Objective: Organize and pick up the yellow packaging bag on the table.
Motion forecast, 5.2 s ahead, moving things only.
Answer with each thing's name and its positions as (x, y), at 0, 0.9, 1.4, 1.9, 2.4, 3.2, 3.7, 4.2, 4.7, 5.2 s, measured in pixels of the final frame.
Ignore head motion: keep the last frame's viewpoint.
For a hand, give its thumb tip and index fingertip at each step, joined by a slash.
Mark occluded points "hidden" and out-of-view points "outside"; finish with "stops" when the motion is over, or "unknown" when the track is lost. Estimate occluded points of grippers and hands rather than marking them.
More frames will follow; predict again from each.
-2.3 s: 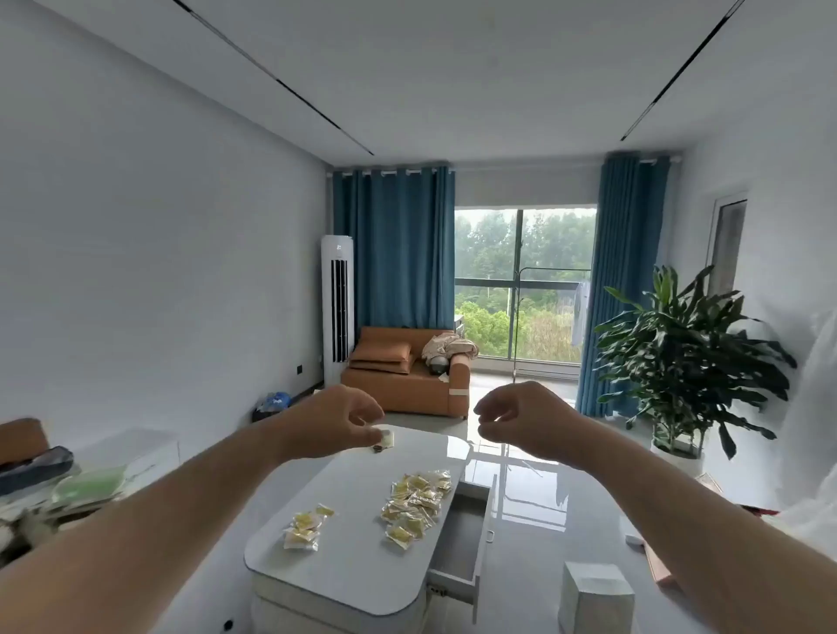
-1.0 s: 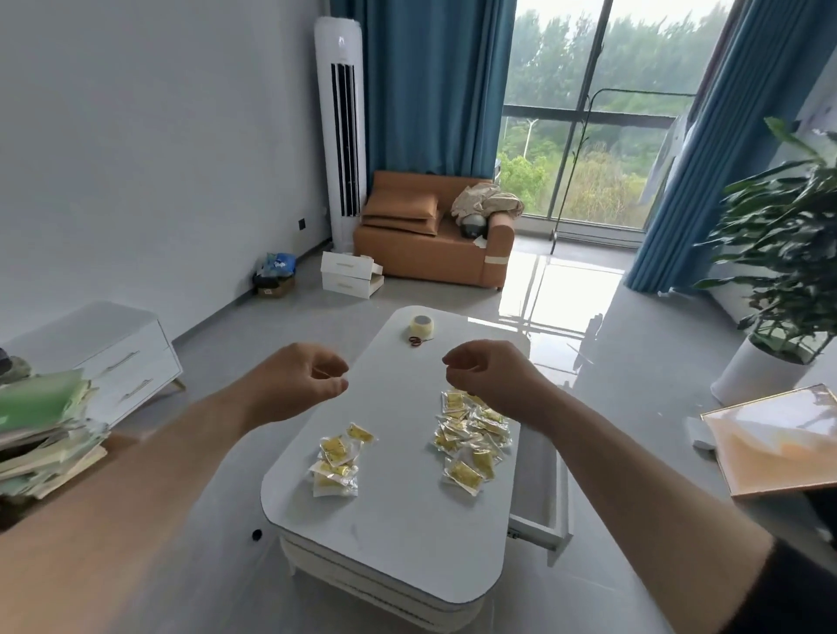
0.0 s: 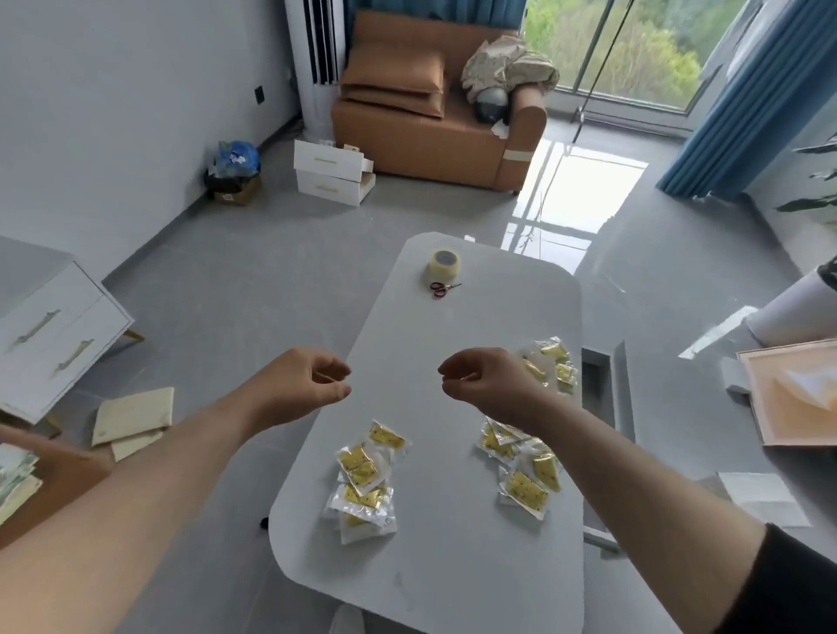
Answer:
bunch of yellow packets in clear wrappers: (358, 465) (358, 465) (366, 471) (365, 467) (351, 461) (323, 461) (321, 460) (323, 461) (319, 427) (321, 394)
bunch of yellow packets in clear wrappers: (385, 439) (385, 439) (385, 439) (385, 439) (385, 439) (369, 460) (386, 450) (388, 447) (388, 414) (420, 392)
left hand: (348, 388)/(350, 372) (364, 462)/(375, 446) (360, 471)/(377, 445) (365, 474)/(365, 450) (351, 466)/(349, 460) (327, 463)/(324, 457) (326, 461)/(322, 456) (327, 459)/(324, 453) (324, 428)/(324, 424) (330, 391)/(333, 388)
right hand: (446, 380)/(438, 371) (397, 451)/(391, 447) (398, 450)/(392, 447) (402, 452)/(398, 449) (396, 450)/(393, 447) (367, 462)/(372, 437) (386, 446)/(390, 434) (391, 448)/(392, 442) (385, 414)/(385, 408) (414, 391)/(419, 382)

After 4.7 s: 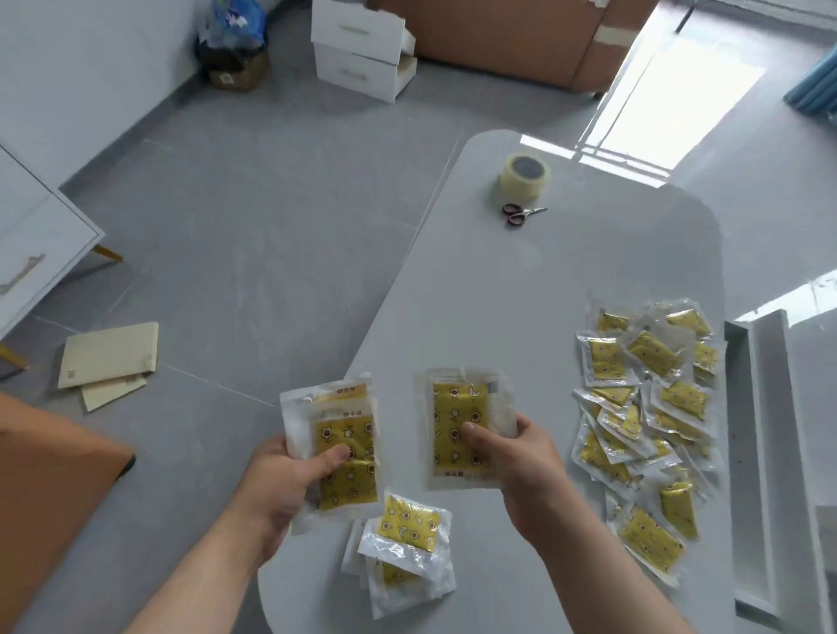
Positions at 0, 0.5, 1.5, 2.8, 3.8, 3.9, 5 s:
bunch of yellow packets in clear wrappers: (337, 454) (360, 628) hidden hidden outside outside outside
bunch of yellow packets in clear wrappers: (463, 429) hidden hidden hidden hidden hidden outside
left hand: (347, 456)/(346, 441) outside/(405, 532) unknown
right hand: (461, 436)/(460, 422) (796, 614)/(781, 545) unknown

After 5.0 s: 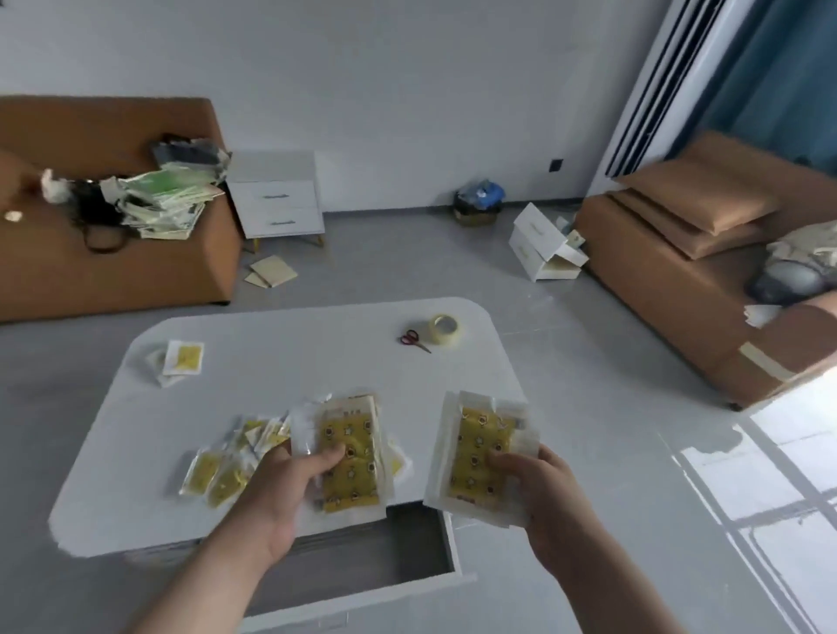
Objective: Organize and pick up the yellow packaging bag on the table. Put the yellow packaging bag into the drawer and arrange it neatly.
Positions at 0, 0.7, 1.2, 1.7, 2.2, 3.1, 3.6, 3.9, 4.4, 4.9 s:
bunch of yellow packets in clear wrappers: (345, 460) (217, 499) (255, 542) (236, 537) (237, 591) (240, 565) (237, 569) (239, 569) (240, 566) (239, 559)
bunch of yellow packets in clear wrappers: (479, 457) (298, 470) (313, 527) (293, 536) (291, 568) (279, 554) (271, 557) stops
left hand: (356, 449)/(342, 439) (206, 482)/(206, 477) (258, 528)/(255, 520) (240, 549)/(244, 527) (248, 578)/(244, 574) (243, 552)/(227, 544) (245, 553)/(232, 546) (234, 600)/(241, 559) (233, 595)/(235, 564) (234, 580)/(234, 561)
right hand: (490, 464)/(485, 448) (298, 470)/(298, 462) (312, 525)/(308, 522) (291, 544)/(286, 536) (292, 573)/(287, 568) (278, 557)/(284, 550) (277, 546)/(292, 550) (278, 579)/(286, 543) (276, 584)/(279, 552) (269, 574)/(275, 546)

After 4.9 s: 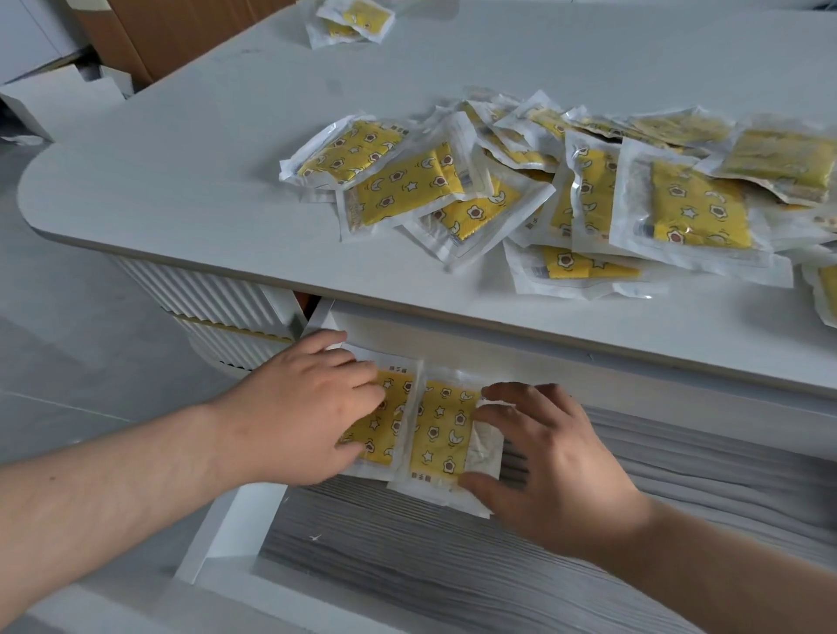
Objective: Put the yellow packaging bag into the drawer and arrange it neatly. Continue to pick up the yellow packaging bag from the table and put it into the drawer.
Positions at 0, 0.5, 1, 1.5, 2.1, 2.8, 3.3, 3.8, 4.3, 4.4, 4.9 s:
left hand: (365, 452)/(370, 408) (359, 468)/(372, 419) (360, 464)/(369, 410) (377, 441)/(387, 391) (377, 457)/(402, 399) (590, 416)/(630, 376) (613, 372)/(663, 316) unknown
right hand: (459, 478)/(474, 418) (460, 466)/(467, 421) (457, 461)/(464, 401) (463, 446)/(467, 383) (538, 518)/(512, 471) (729, 500)/(756, 478) (795, 441)/(809, 383) unknown

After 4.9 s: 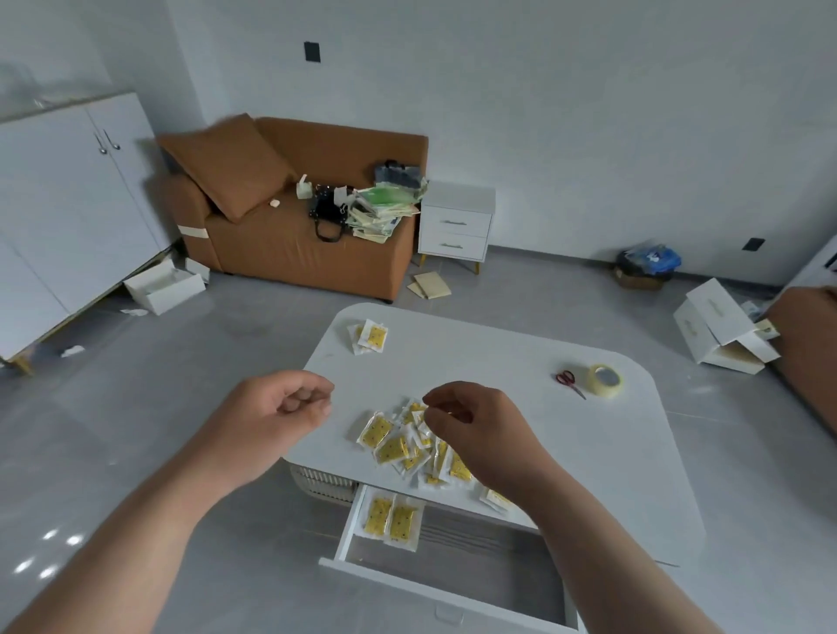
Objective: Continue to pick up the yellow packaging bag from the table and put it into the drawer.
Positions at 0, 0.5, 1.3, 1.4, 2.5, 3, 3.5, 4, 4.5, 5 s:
left hand: (328, 409)/(338, 392) (138, 373)/(145, 361) (146, 243)/(153, 236) (150, 232)/(156, 225) (267, 191)/(272, 188) (334, 207)/(338, 205) (370, 251)/(374, 253) (378, 301)/(382, 302) (377, 312)/(379, 310) (379, 322)/(384, 325)
right hand: (430, 409)/(421, 401) (257, 379)/(255, 371) (232, 260)/(230, 257) (233, 245)/(232, 243) (300, 217)/(303, 214) (354, 233)/(357, 231) (371, 269)/(375, 268) (375, 322)/(382, 323) (371, 331)/(389, 338) (362, 338)/(370, 339)

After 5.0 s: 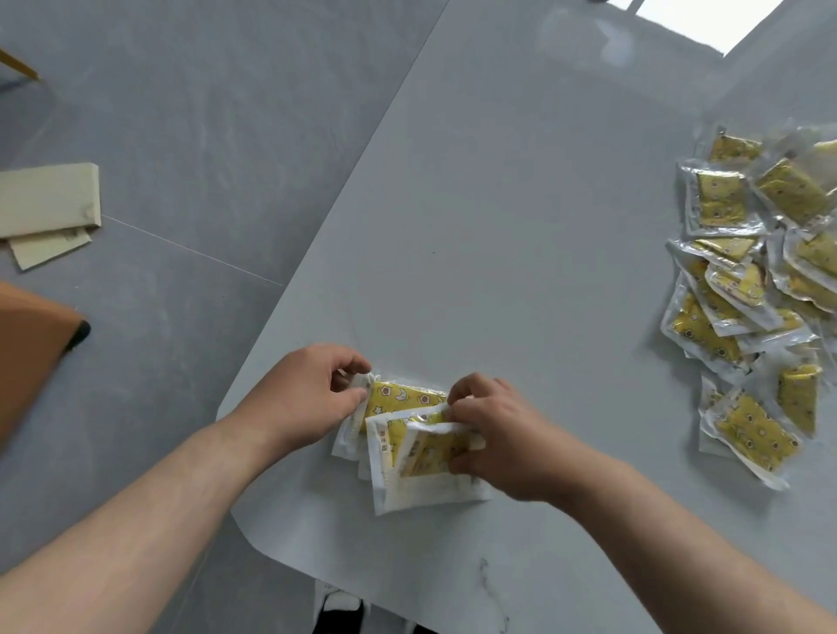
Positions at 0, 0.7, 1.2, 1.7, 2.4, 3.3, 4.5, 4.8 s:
bunch of yellow packets in clear wrappers: (435, 454) (514, 469) (556, 471) (626, 480) hidden hidden hidden hidden
bunch of yellow packets in clear wrappers: (391, 408) (417, 440) (430, 462) (457, 464) hidden hidden hidden hidden
left hand: (364, 388)/(371, 366) (428, 437)/(420, 393) (424, 456)/(407, 434) (520, 499)/(475, 453) unknown
right hand: (447, 458)/(438, 426) (519, 497)/(521, 466) (544, 485)/(547, 460) (619, 481)/(611, 454) unknown

